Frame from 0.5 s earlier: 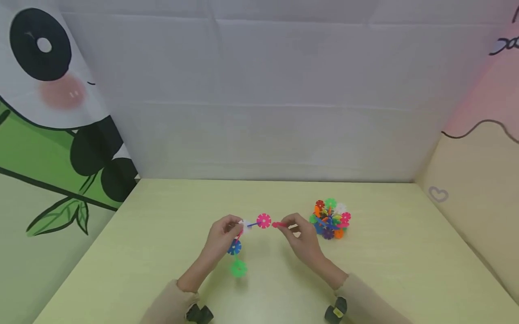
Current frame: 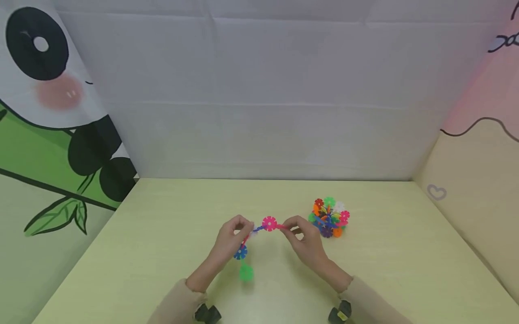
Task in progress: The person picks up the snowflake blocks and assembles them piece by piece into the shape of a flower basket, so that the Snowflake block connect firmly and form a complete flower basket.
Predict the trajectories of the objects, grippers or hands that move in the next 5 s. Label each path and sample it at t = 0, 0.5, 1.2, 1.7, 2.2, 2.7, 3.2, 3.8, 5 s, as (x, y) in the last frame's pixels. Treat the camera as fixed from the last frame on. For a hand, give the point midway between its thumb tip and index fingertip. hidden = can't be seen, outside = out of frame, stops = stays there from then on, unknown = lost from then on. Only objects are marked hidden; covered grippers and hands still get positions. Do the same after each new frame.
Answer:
green snowflake block: (247, 274) (256, 287) (264, 297) (224, 282) (198, 285) (210, 285) (244, 286) (265, 289) (259, 289)
green snowflake block: (243, 263) (251, 278) (257, 288) (215, 277) (187, 282) (200, 280) (235, 280) (257, 282) (252, 281)
light blue snowflake block: (240, 251) (245, 267) (248, 277) (206, 270) (176, 276) (190, 274) (226, 271) (248, 272) (245, 272)
pink snowflake block: (245, 240) (248, 255) (251, 264) (205, 256) (174, 263) (189, 260) (225, 258) (248, 259) (246, 258)
white snowflake block: (251, 231) (254, 245) (255, 252) (207, 245) (174, 253) (190, 249) (227, 247) (250, 248) (250, 248)
dark blue snowflake block: (259, 229) (260, 236) (261, 244) (212, 236) (179, 242) (195, 239) (232, 236) (256, 238) (256, 242)
pink snowflake block: (269, 223) (269, 229) (270, 237) (220, 227) (187, 232) (202, 229) (241, 227) (265, 230) (266, 234)
pink snowflake block: (281, 227) (280, 229) (278, 237) (230, 225) (198, 228) (213, 226) (251, 224) (277, 229) (276, 235)
pink snowflake block: (227, 230) (227, 230) (227, 230) (227, 230) (227, 230) (234, 235) (263, 238) (291, 228) (286, 236)
left hand: (246, 227) (258, 227) (263, 235) (215, 225) (182, 229) (197, 227) (234, 226) (258, 228) (260, 231)
right hand: (274, 229) (273, 230) (270, 236) (249, 227) (222, 228) (228, 235) (257, 237) (285, 228) (280, 235)

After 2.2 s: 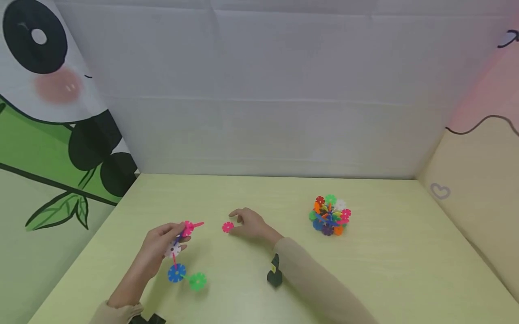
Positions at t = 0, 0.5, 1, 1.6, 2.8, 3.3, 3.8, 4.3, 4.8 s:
green snowflake block: (198, 282) (210, 282) (244, 283) (265, 287) (259, 286) (266, 261) (255, 252) (259, 240) (242, 235)
green snowflake block: (187, 278) (200, 277) (235, 277) (257, 279) (252, 279) (260, 253) (253, 243) (260, 231) (242, 225)
light blue snowflake block: (177, 273) (190, 271) (226, 269) (248, 270) (245, 269) (254, 246) (250, 229) (261, 219) (243, 215)
pink snowflake block: (174, 259) (190, 257) (225, 255) (248, 256) (246, 256) (253, 239) (259, 224) (270, 215) (252, 209)
white snowflake block: (174, 249) (190, 246) (227, 244) (250, 246) (250, 246) (258, 225) (267, 216) (279, 209) (261, 203)
dark blue snowflake block: (179, 238) (195, 236) (233, 233) (256, 236) (257, 240) (267, 219) (277, 218) (289, 211) (270, 205)
pink snowflake block: (187, 229) (203, 226) (241, 224) (265, 228) (266, 232) (277, 214) (288, 219) (299, 215) (279, 208)
pink snowflake block: (198, 225) (213, 223) (252, 223) (277, 227) (276, 233) (287, 218) (293, 227) (302, 225) (283, 217)
pink snowflake block: (228, 228) (235, 232) (264, 236) (291, 227) (286, 235) (296, 222) (299, 232) (303, 235) (286, 225)
left hand: (182, 226) (197, 224) (234, 223) (258, 226) (260, 229) (257, 228) (253, 227) (260, 224) (243, 219)
right hand: (223, 225) (229, 232) (257, 235) (285, 226) (281, 233) (291, 221) (283, 217) (290, 217) (330, 204)

